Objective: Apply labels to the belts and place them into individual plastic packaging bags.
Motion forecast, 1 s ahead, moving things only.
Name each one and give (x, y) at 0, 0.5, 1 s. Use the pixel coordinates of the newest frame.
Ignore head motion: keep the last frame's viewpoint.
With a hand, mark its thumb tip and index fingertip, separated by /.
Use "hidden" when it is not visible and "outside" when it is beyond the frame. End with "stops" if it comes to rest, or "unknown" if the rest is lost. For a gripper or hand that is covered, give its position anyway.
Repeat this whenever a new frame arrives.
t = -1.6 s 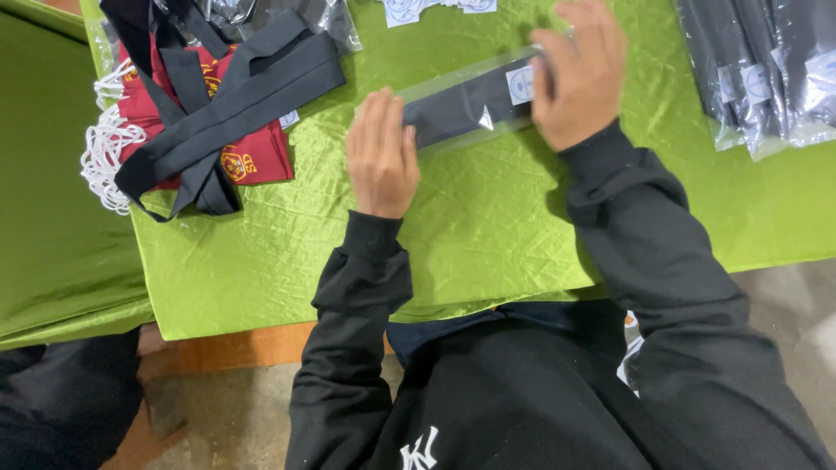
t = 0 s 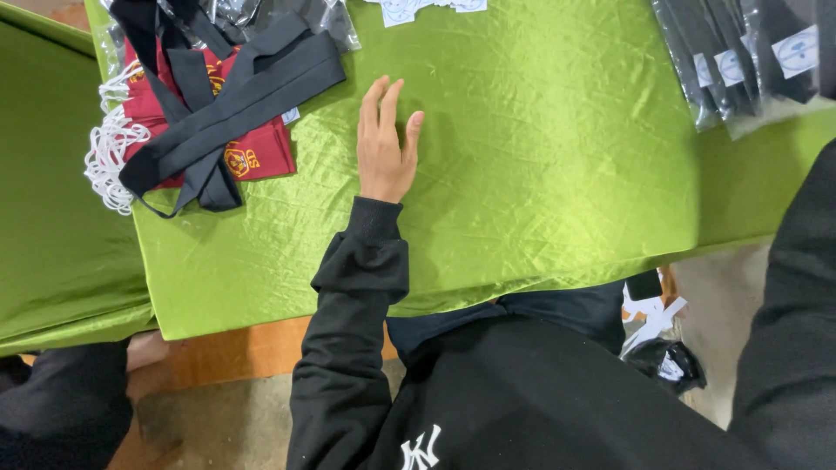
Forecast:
left hand: (415, 114)/(397, 84) (419, 114)/(408, 96) (413, 121)/(404, 105)

